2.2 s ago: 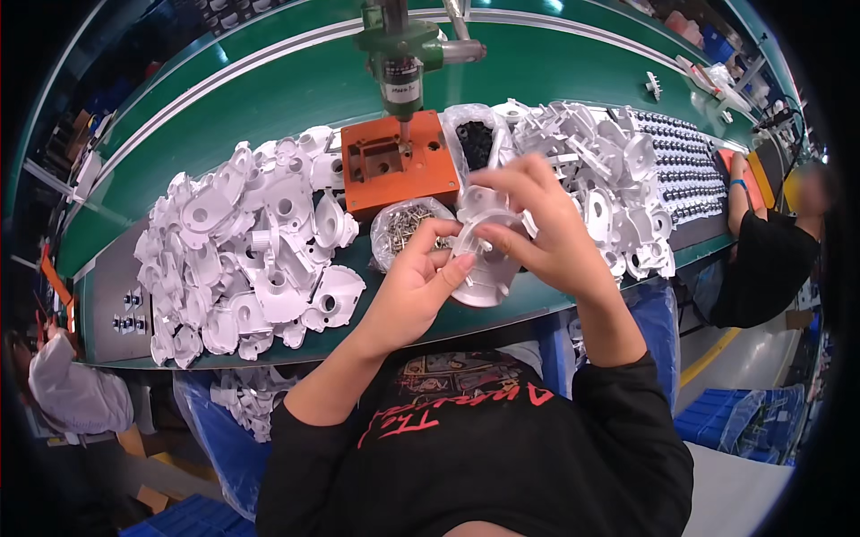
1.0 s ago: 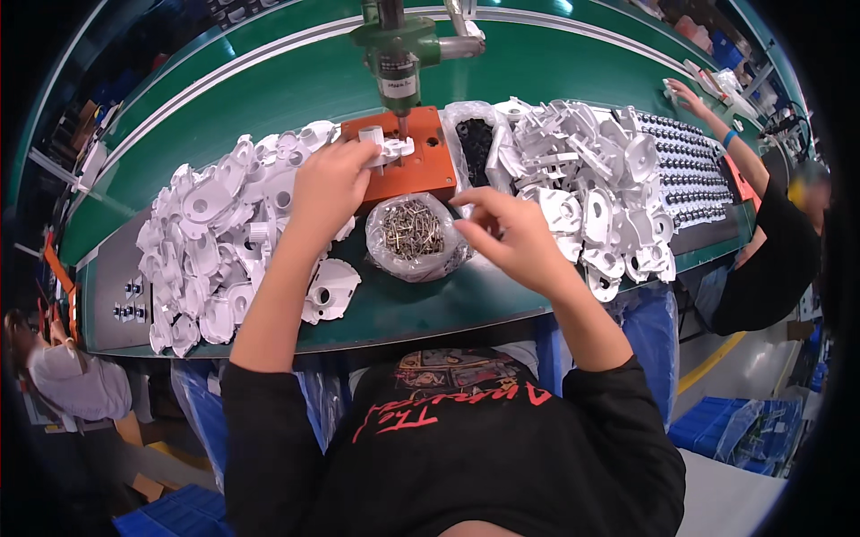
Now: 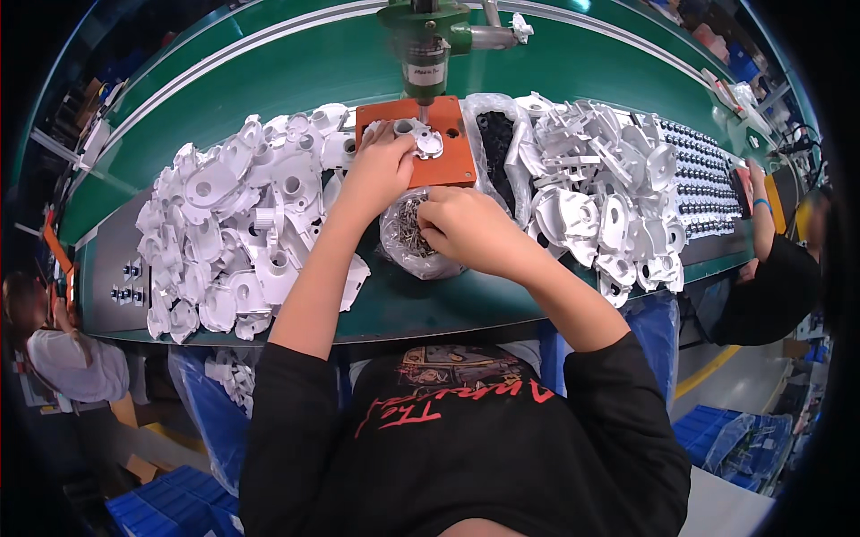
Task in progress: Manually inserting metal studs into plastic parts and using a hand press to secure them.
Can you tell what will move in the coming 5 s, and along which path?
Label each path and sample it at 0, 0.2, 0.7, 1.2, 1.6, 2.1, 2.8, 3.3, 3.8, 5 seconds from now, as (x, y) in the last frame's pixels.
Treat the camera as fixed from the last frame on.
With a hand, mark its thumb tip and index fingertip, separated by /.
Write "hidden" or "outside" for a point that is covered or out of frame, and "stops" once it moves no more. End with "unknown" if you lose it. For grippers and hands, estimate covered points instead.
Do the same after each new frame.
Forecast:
metal stud: hidden hidden (433, 214) hidden hidden hidden hidden hidden (452, 115) (436, 126)
right hand: (432, 230)/(432, 224) (432, 226)/(437, 217) (441, 212)/(440, 204) (496, 110)/(495, 108) (484, 117)/(484, 113) (487, 117)/(487, 115) (444, 130)/(444, 121) (468, 128)/(452, 119) (458, 110)/(453, 105) (434, 125)/(438, 119)

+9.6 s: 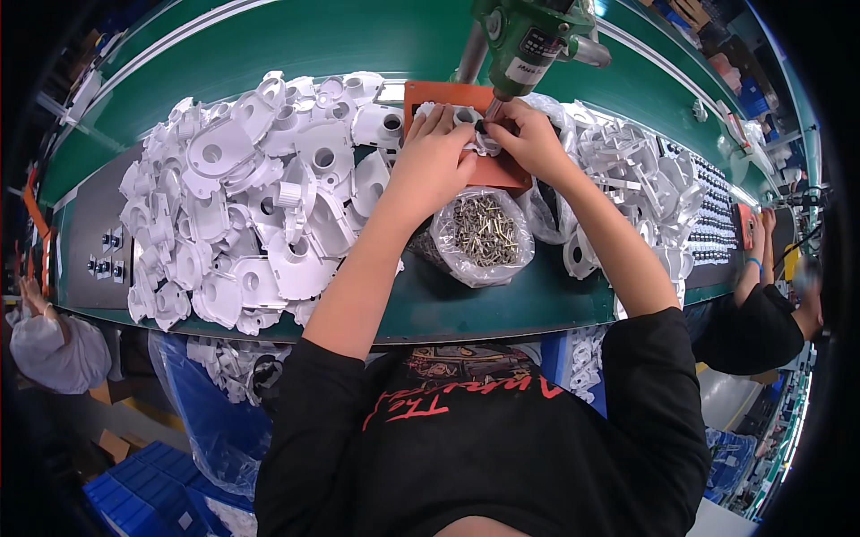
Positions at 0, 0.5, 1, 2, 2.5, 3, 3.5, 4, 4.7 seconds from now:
white plastic housing assembly: (465, 128) (464, 128) (462, 127) (464, 117) (479, 125) (530, 129) (517, 151) (484, 144) (492, 64)
press lever with red knob: (593, 26) (593, 26) (593, 26) (622, 8) (708, 76) (673, 149) (729, 217) (621, 55) (615, 59)
small black plastic cap: (480, 126) (479, 127) (483, 128) (483, 128) (483, 128) (483, 128) (483, 128) (466, 105) hidden
left hand: (466, 152)/(463, 132) (466, 152)/(464, 133) (468, 152)/(466, 134) (472, 157)/(469, 139) (467, 154)/(465, 138) (462, 156)/(457, 141) (452, 121)/(431, 101) (458, 110)/(434, 76) (406, 211)/(368, 193)
right hand: (488, 127)/(490, 119) (487, 127)/(491, 120) (521, 116)/(512, 114) unknown

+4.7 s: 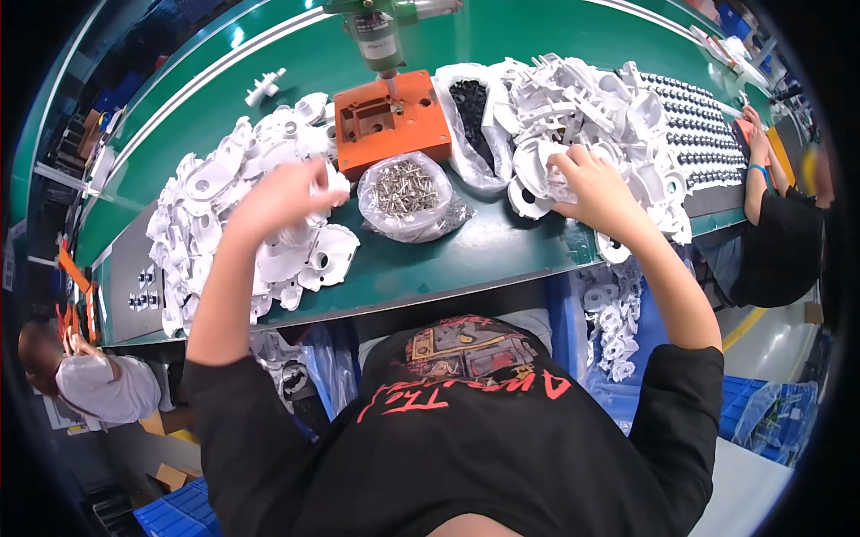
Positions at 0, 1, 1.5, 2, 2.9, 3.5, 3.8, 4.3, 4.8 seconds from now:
white plastic plate with tube: (328, 255) (338, 252) (350, 230) (388, 194) (461, 196) (431, 177) (373, 113) (386, 106) (388, 109)
white plastic ribbed base: (540, 166) (531, 172) (514, 176) (510, 154) (458, 231) (434, 202) hidden hidden hidden
left hand: (341, 196)/(315, 192) (328, 247)/(331, 245) (328, 225)/(335, 216) (375, 218)/(367, 191) (450, 245)/(439, 191) (399, 217)/(389, 190) (360, 142)/(357, 126) (385, 126)/(380, 116) (384, 128)/(382, 121)
right hand: (560, 203)/(556, 164) (566, 148)/(563, 139) (529, 197)/(529, 162) (518, 177)/(523, 152) (492, 151)/(436, 168) (454, 148)/(418, 172) (467, 110)/(461, 100) (472, 106)/(466, 101) (475, 101)/(472, 98)

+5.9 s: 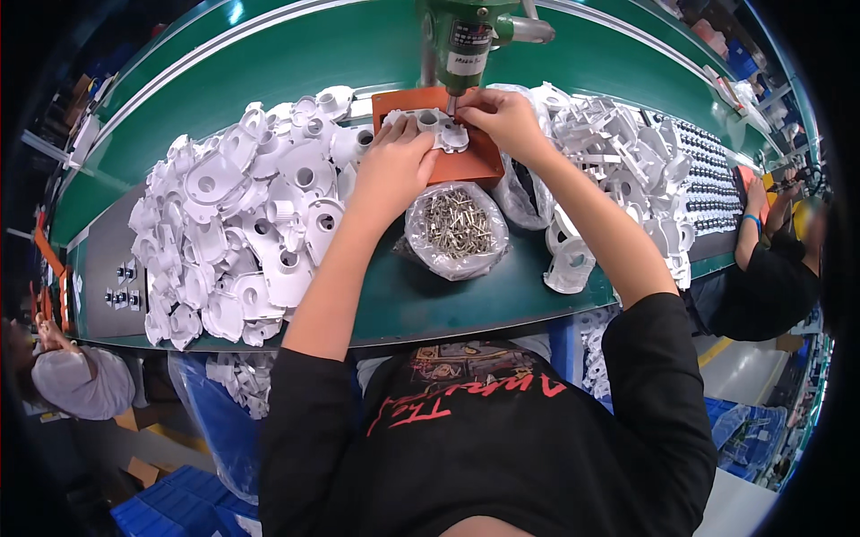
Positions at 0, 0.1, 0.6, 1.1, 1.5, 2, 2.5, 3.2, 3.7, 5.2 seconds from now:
metal stud: hidden hidden hidden hidden hidden hidden (442, 212) (443, 208) (442, 210) (444, 191)
right hand: (462, 111)/(460, 107) (452, 121)/(450, 115) (458, 147)/(443, 125) (473, 166)/(475, 159) (454, 231)/(457, 218) (449, 226)/(449, 212) (454, 219)/(453, 209) (458, 207)/(456, 196) (458, 211)/(453, 200) (456, 195)/(453, 184)

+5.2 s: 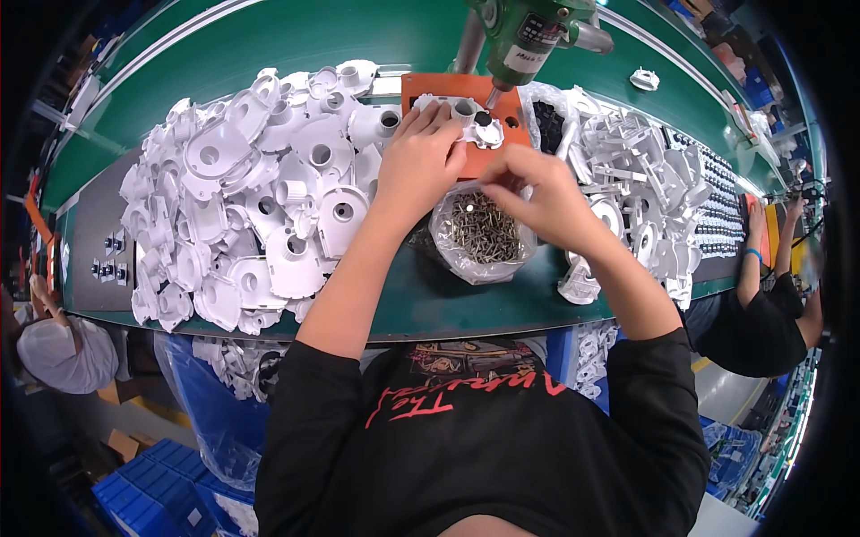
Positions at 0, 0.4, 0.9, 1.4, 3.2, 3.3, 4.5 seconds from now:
press lever with red knob: (594, 19) (594, 19) (594, 19) (594, 19) (594, 19) (594, 19) outside
metal stud: (476, 187) (485, 119) (475, 142) (472, 126) hidden hidden (487, 115)
right hand: (488, 192)/(486, 180) (495, 121)/(490, 115) (487, 150)/(484, 139) (476, 153)/(483, 148) (485, 112)/(483, 98) (486, 112)/(484, 99) unknown

